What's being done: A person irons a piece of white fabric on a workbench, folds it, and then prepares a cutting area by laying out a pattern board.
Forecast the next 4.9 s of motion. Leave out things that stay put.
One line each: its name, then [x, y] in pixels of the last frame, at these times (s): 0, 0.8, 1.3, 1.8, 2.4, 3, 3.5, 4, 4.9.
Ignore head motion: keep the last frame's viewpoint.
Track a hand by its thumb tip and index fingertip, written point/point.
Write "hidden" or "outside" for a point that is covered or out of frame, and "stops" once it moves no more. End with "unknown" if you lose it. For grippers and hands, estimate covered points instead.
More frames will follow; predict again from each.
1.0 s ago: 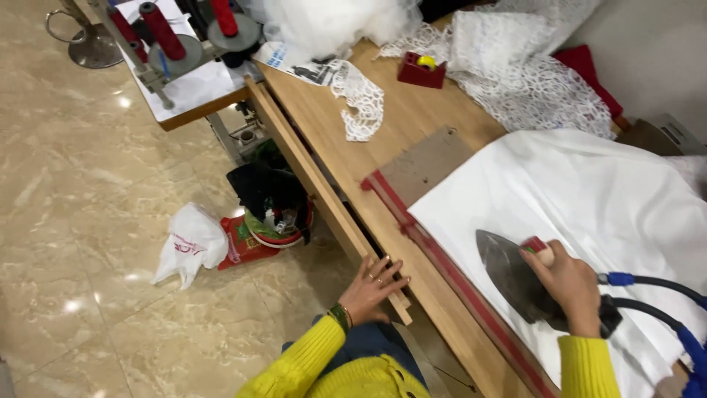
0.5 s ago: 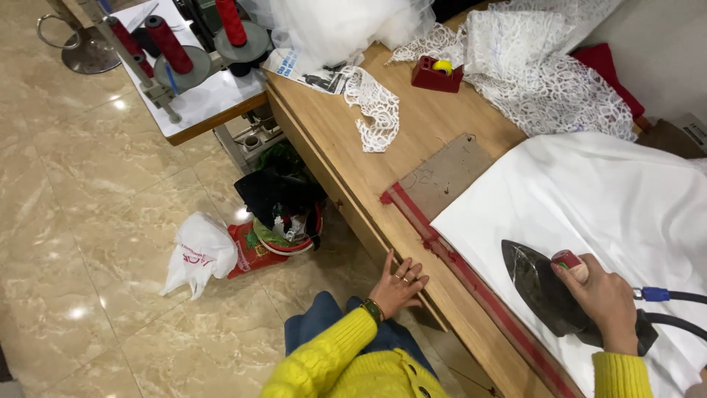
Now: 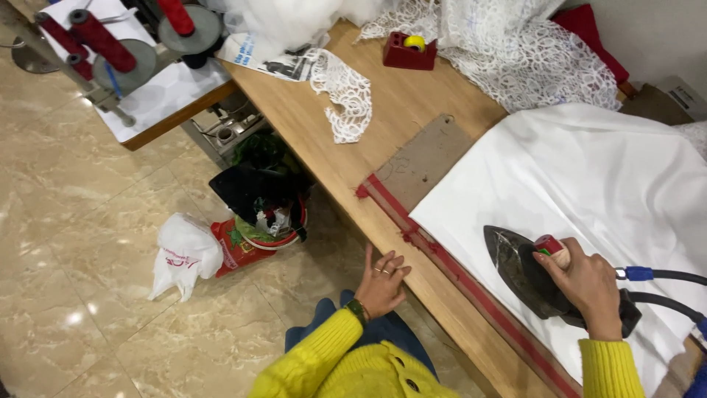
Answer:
steam iron with red-tipped handle: [544, 276] [553, 263] [567, 253] [568, 283] [573, 302] [577, 303] [554, 285] [487, 223] [492, 228]
left hand: [403, 287]/[408, 269] [441, 233]/[432, 208] [487, 227]/[483, 202] [451, 185]/[445, 164] [488, 264]/[486, 249] [407, 189]/[401, 183] [373, 198]/[369, 185] stops
right hand: [537, 256]/[559, 251] [534, 246]/[560, 249] [553, 228]/[579, 236] [545, 270]/[573, 272] [555, 299]/[578, 293] [558, 300]/[580, 293] [533, 281]/[555, 275] [461, 212]/[480, 208] [468, 220]/[489, 214]

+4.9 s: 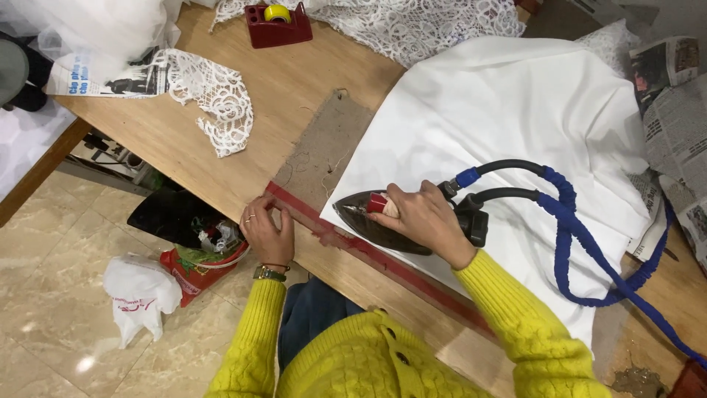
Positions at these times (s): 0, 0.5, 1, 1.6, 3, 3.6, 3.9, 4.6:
steam iron with red-tipped handle: [400, 221] [422, 217] [414, 197] [433, 207] [462, 249] [479, 203] [457, 241] [417, 226]
left hand: [285, 209]/[272, 200] [284, 211]/[272, 201] [285, 209]/[273, 200] [287, 211]/[272, 201] [285, 212]/[272, 202] [284, 211]/[274, 202] [288, 213]/[278, 205] [300, 217]/[295, 208]
right hand: [371, 220]/[395, 205] [391, 208]/[418, 200] [382, 178]/[410, 174] [400, 191]/[428, 186] [435, 239]/[461, 232] [457, 175]/[484, 180] [428, 231]/[454, 220] [398, 201]/[429, 199]

